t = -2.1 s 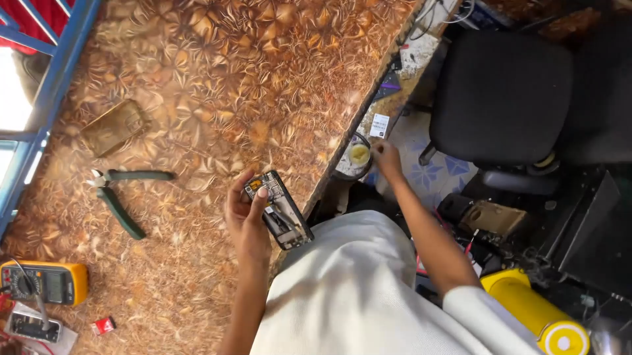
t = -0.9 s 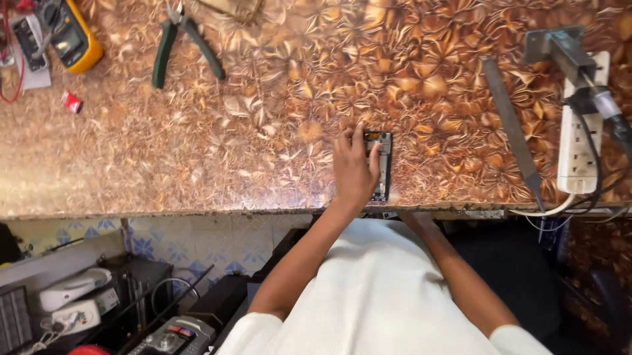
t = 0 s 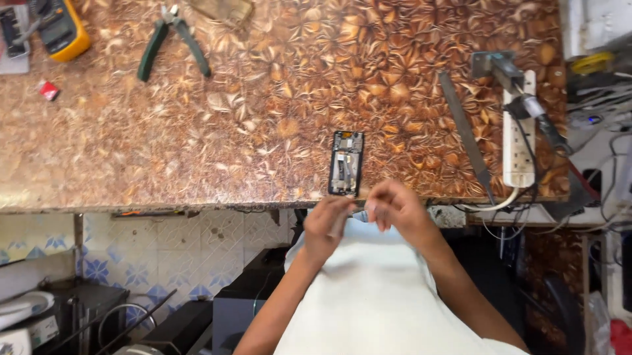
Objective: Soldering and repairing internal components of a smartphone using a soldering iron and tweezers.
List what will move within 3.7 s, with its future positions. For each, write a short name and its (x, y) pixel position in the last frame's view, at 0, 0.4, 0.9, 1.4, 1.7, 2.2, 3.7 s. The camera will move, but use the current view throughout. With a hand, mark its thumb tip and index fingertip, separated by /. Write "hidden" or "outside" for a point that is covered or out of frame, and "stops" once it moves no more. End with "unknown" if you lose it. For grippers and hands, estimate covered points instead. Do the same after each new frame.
metal tweezers: (352, 210) (318, 169) (322, 149) (324, 135) (323, 135) (323, 134) (324, 144)
soldering iron with black taped handle: (534, 108) (537, 109) (486, 114) (433, 118) (428, 117) (423, 123) (408, 97)
left hand: (353, 206)/(356, 199) (330, 165)/(330, 151) (335, 143)/(339, 134) (337, 133)/(341, 124) (336, 132)/(339, 124) (335, 132)/(339, 124) (335, 141)/(337, 134)
right hand: (369, 204)/(370, 198) (549, 127)/(560, 113) (541, 173)/(540, 199) (432, 126)/(446, 121) (428, 126)/(442, 120) (422, 132)/(435, 124) (428, 89)/(428, 78)

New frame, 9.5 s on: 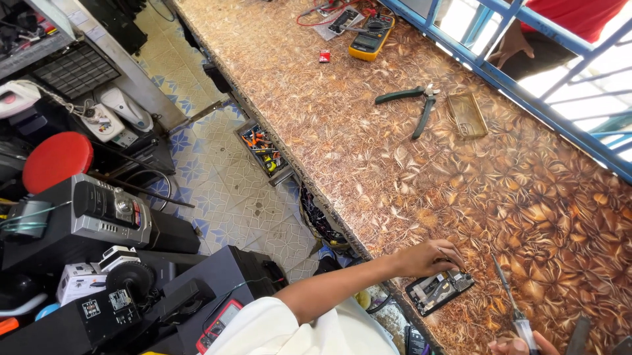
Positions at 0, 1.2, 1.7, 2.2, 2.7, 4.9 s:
opened black smartphone: (439, 290) (439, 290) (439, 290) (439, 290) (439, 290) (459, 286)
metal tweezers: (444, 261) (456, 256) (456, 254) (457, 255) (459, 256) (440, 255)
soldering iron with black taped handle: hidden (544, 334) (541, 330) (541, 331) (502, 308) (505, 319)
left hand: (457, 269)/(462, 267) (467, 265)/(475, 264) (469, 264)/(477, 262) (470, 264)/(477, 263) (472, 266)/(479, 265) (449, 262)/(455, 258)

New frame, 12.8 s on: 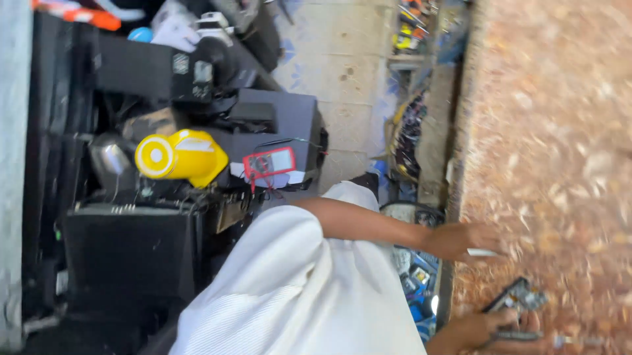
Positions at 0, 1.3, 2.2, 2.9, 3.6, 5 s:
opened black smartphone: (512, 302) (526, 304) stops
metal tweezers: (484, 252) (544, 277) (542, 275) (538, 278) (541, 279) (525, 287)
soldering iron with black taped handle: (538, 337) outside outside outside outside outside
left hand: (493, 265)/(512, 259) (551, 288)/(562, 286) (547, 284)/(560, 285) (543, 285)/(558, 286) (546, 286)/(562, 286) (529, 291)/(549, 288)
right hand: (516, 316)/(553, 335) outside outside outside outside outside

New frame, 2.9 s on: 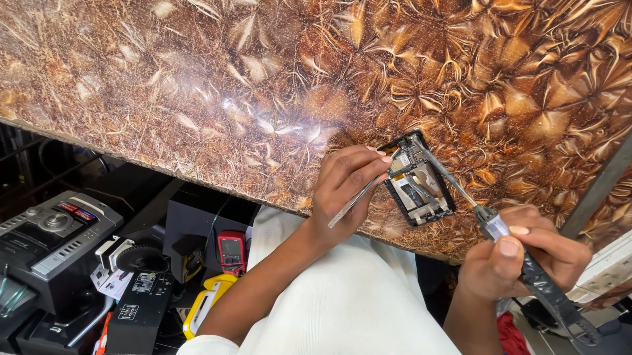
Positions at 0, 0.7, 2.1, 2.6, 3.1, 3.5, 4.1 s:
metal tweezers: (361, 191) (360, 193) (373, 202) stops
soldering iron with black taped handle: (498, 231) (499, 230) (482, 236) (479, 233) stops
left hand: (380, 176)/(387, 163) (381, 178)/(385, 165) (389, 184)/(391, 166) stops
right hand: (513, 240)/(529, 237) (513, 238)/(531, 235) (497, 250)/(509, 244) (496, 247)/(505, 239) (496, 240)/(504, 236) (499, 245)/(507, 244) (498, 237)/(510, 236)

